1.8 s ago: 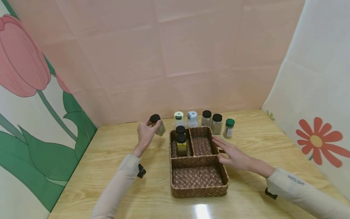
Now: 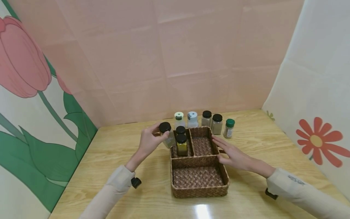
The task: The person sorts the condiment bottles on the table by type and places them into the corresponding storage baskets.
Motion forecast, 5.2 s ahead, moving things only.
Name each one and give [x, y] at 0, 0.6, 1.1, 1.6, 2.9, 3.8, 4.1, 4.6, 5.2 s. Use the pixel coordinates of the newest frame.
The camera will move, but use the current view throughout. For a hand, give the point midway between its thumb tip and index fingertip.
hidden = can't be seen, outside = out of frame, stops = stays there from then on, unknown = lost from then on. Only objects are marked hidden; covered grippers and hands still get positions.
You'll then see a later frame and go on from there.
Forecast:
black-lidded glass jar of greenish spice: [167, 135] [173, 140] [175, 142] [180, 146] [183, 150] stops
left hand: [177, 128] [183, 132] [185, 135] [189, 139] [193, 148] [192, 148] [190, 148] [189, 148] [187, 148]

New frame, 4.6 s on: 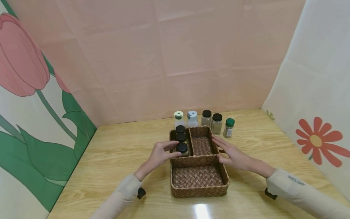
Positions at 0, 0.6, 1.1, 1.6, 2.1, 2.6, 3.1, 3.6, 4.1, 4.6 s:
left hand: [189, 148] [187, 148] [185, 146] [182, 146] stops
right hand: [224, 146] [223, 146] [222, 142] [224, 134] [231, 124] [237, 121] [238, 121] [238, 121] [238, 120] [236, 117]

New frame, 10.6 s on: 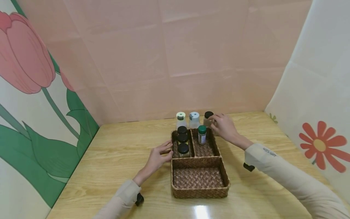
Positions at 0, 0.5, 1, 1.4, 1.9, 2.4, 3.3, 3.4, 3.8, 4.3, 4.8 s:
right hand: [219, 121] [225, 118] [227, 117] [227, 119] [227, 119] [228, 119] [231, 113] [231, 113] [230, 112] [228, 113] [224, 116]

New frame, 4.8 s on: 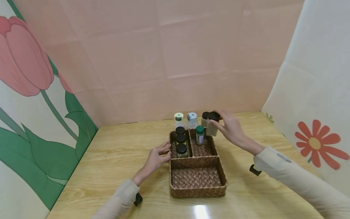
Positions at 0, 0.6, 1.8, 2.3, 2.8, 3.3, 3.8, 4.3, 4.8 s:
black-lidded glass jar of tan powder: [212, 123] [206, 128] [203, 138] [202, 140] stops
right hand: [221, 116] [215, 121] [211, 131] [209, 134] [209, 135] [209, 135] [208, 135] [210, 133] [210, 132]

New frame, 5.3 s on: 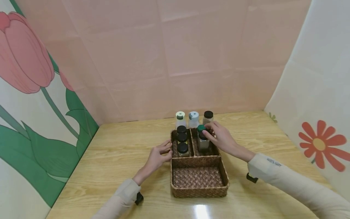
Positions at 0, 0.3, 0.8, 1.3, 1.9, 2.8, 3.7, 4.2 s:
right hand: [213, 130] [212, 127] [215, 126] [217, 125] [217, 121] [217, 114] stops

